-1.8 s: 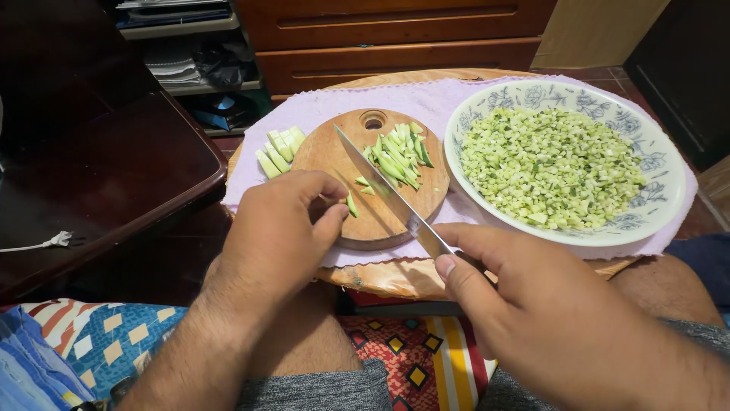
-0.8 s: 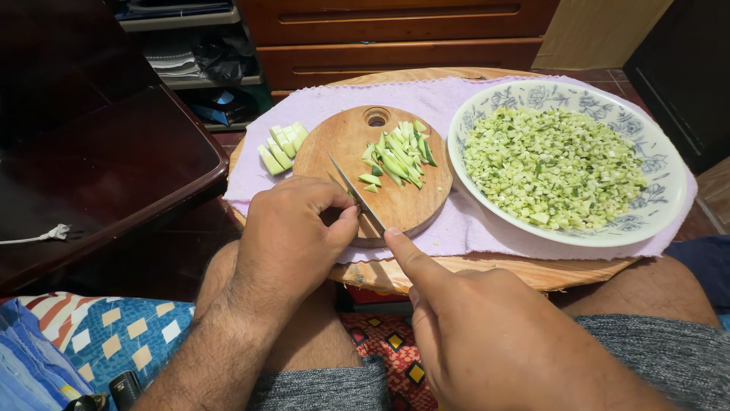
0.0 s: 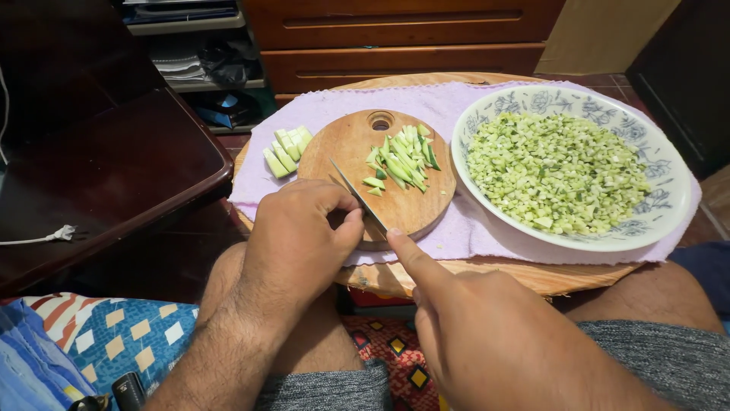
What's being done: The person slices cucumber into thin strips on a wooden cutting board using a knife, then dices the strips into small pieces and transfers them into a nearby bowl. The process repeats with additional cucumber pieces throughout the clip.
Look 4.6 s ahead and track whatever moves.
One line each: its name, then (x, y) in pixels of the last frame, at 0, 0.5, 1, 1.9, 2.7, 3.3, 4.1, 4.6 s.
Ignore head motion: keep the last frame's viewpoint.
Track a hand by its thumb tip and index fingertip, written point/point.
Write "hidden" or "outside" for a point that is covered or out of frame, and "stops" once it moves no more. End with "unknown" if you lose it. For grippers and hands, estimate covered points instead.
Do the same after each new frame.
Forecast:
steel kitchen knife with wooden handle: (383, 231) (394, 231) (402, 230) (420, 223) (457, 185) (491, 165) (483, 175) (414, 236)
cucumber strip with green skin: (362, 211) (365, 209) (360, 214) (352, 226) (355, 217) (379, 149) stops
left hand: (357, 212)/(349, 209) (355, 213)/(349, 213) (329, 181)/(321, 169) (344, 209)/(341, 197) (349, 222)/(340, 216) (382, 158)/(377, 143) (375, 166)/(373, 157) (344, 221)/(350, 209)
right hand: (422, 315)/(401, 240) (434, 288)/(401, 225) (451, 301)/(426, 243) (461, 290)/(446, 249) (505, 254)/(487, 216) (529, 237)/(512, 187) (525, 244)/(510, 197) (457, 295)/(440, 258)

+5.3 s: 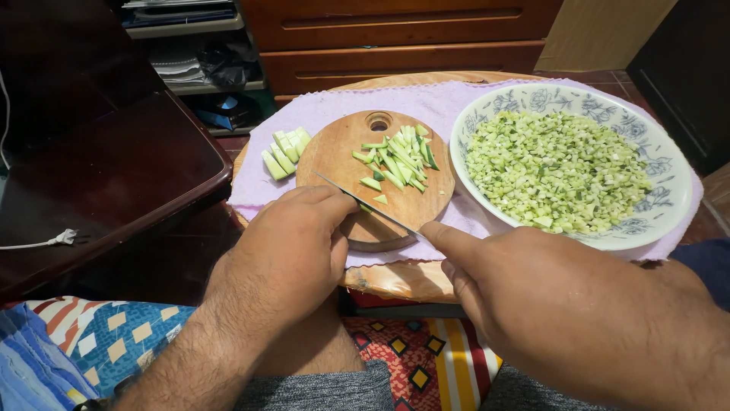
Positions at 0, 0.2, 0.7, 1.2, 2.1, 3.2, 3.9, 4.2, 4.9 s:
steel kitchen knife with wooden handle: (405, 228) (395, 223) (383, 221) (396, 220) (436, 217) (498, 179) (488, 185) (480, 185) (437, 217)
cucumber strip with green skin: (364, 208) (363, 208) (363, 205) (364, 205) (362, 202) (381, 167) hidden hidden hidden
pale cucumber strip: hidden hidden hidden hidden hidden hidden (397, 188) (385, 193) (357, 205)
left hand: (341, 233)/(351, 211) (339, 234)/(352, 213) (342, 234)/(351, 214) (337, 234)/(351, 211) (343, 209)/(339, 202) (388, 182)/(392, 170) (381, 192)/(390, 182) (348, 177)/(348, 166) (334, 239)/(352, 207)
right hand: (462, 290)/(435, 233) (467, 302)/(412, 210) (453, 290)/(396, 212) (462, 284)/(413, 224) (522, 279)/(472, 224) (554, 232)/(528, 192) (547, 233)/(520, 190) (534, 234)/(510, 193) (485, 251)/(458, 224)

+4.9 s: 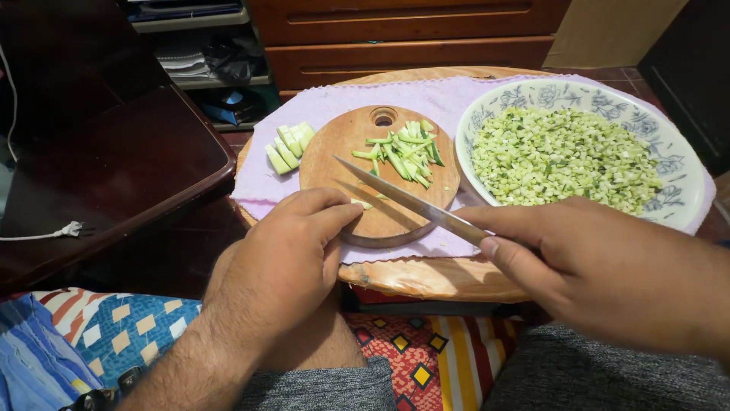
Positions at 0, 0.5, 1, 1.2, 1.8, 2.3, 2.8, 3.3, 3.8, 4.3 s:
steel kitchen knife with wooden handle: (439, 217) (419, 230) (415, 230) (416, 229) (402, 225) (417, 232) (418, 229) (494, 168) (499, 158) (498, 153)
pale cucumber strip: (359, 204) (357, 200) (354, 202) (355, 203) (360, 202) (363, 201) (379, 203) (362, 207) (402, 144) hidden
left hand: (336, 238)/(354, 207) (325, 239)/(352, 204) (330, 240)/(353, 207) (333, 235)/(355, 203) (334, 233)/(351, 207) (332, 229)/(352, 211) (354, 222)/(371, 192) (361, 214)/(356, 205) (398, 147)/(395, 143) (367, 189)/(368, 179)
right hand: (487, 251)/(461, 224) (476, 279)/(457, 256) (477, 270)/(456, 247) (476, 269)/(452, 250) (449, 264)/(429, 252) (471, 279)/(447, 252) (470, 276)/(442, 235) (532, 216)/(515, 176) (543, 205)/(528, 173) (546, 206)/(524, 179)

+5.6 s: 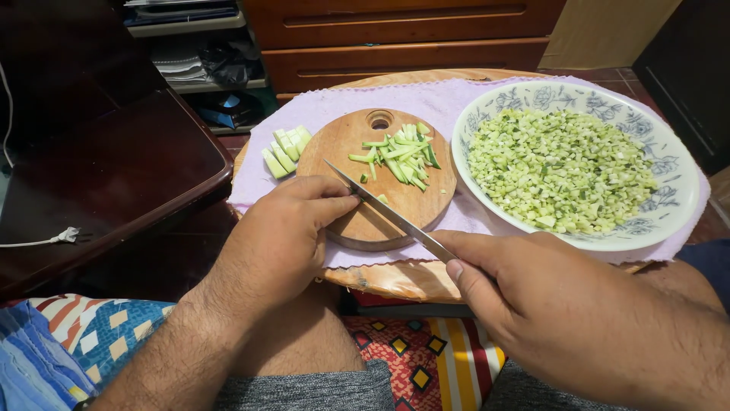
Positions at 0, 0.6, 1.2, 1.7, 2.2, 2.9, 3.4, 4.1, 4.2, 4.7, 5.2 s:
steel kitchen knife with wooden handle: (415, 233) (412, 231) (395, 222) (443, 252) (495, 216) (512, 212) (504, 212) (481, 215) (481, 215) (471, 227) (499, 203)
short cucumber wedge: (357, 195) (355, 198) hidden hidden (361, 199) (379, 159) hidden hidden hidden hidden hidden
long pale cucumber strip: hidden hidden hidden hidden hidden hidden (390, 169) (355, 210) (359, 205) (381, 185) (381, 185)
left hand: (324, 225)/(351, 198) (317, 223)/(349, 202) (321, 226)/(348, 205) (330, 212)/(349, 203) (350, 202)/(347, 189) (375, 164)/(380, 156) (373, 167)/(374, 163) (327, 202)/(326, 196) (327, 203)/(325, 199) (334, 187)/(333, 186) (362, 129)/(363, 133)
right hand: (453, 276)/(432, 265) (447, 264)/(433, 256) (431, 250)/(426, 254) (498, 290)/(489, 299) (550, 254)/(548, 283) (559, 240)/(549, 264) (555, 238)/(526, 246) (531, 251)/(555, 295) (529, 252)/(549, 295) (517, 264)/(544, 305) (550, 230)/(529, 240)

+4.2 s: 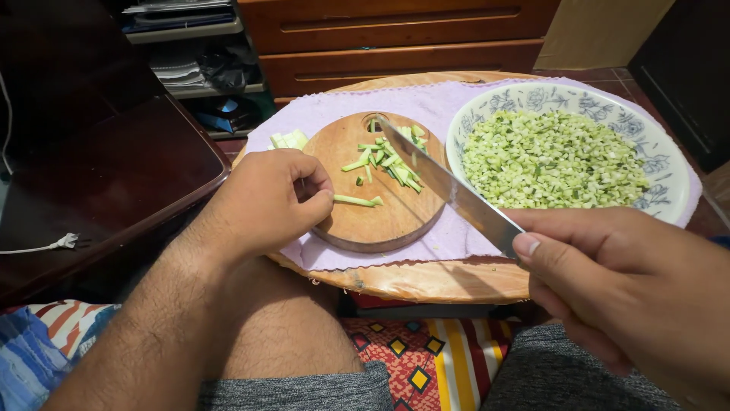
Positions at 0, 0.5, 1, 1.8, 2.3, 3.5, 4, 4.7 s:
steel kitchen knife with wooden handle: (474, 209) (466, 221) (493, 197) (499, 201) (508, 193) (509, 195) (508, 193) (492, 202)
long pale cucumber strip: (354, 200) (376, 177) stops
thick cucumber slice: (270, 165) (270, 165) (270, 165) (270, 165) (270, 165) (270, 165) (270, 165) (255, 154)
left hand: (323, 200)/(322, 196) (330, 184)/(329, 184) (357, 127)/(357, 131) (370, 117)/(358, 103) (372, 117)/(362, 105) (360, 110)/(354, 109) (275, 78)/(274, 76) (252, 158)/(258, 140)
right hand: (522, 244)/(543, 286) (511, 256)/(538, 296) (543, 222)/(523, 233) (547, 231)/(526, 241) (555, 224)/(534, 239) (554, 222)/(539, 242) (557, 224)/(540, 247) (537, 231)/(519, 241)

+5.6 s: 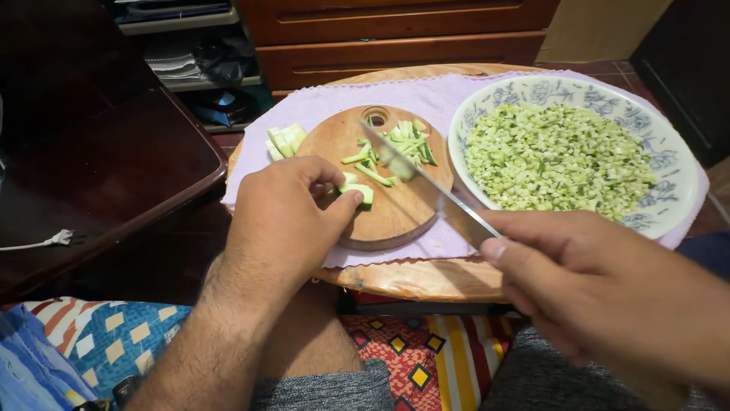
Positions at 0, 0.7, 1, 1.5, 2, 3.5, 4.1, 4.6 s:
steel kitchen knife with wooden handle: (451, 211) (392, 217) (383, 211) (367, 201) (363, 193) (395, 204) (395, 228) (425, 224)
thick cucumber slice: (356, 191) (358, 188) (359, 191) (354, 192) (355, 185) (345, 189) stops
small pale cucumber piece: hidden hidden hidden hidden hidden hidden (365, 150) (327, 146)
left hand: (356, 199)/(337, 186) (355, 200)/(346, 190) (355, 202)/(347, 191) (356, 206)/(346, 196) (355, 205)/(348, 196) (329, 188)/(323, 180) (359, 155)/(368, 138) (321, 157)/(323, 143)
right hand: (486, 251)/(490, 273) (444, 297)/(422, 210) (425, 298)/(411, 209) (406, 272)/(393, 195) (399, 268)/(391, 191) (414, 247)/(399, 188) (413, 273)/(389, 216) (446, 260)/(437, 227)

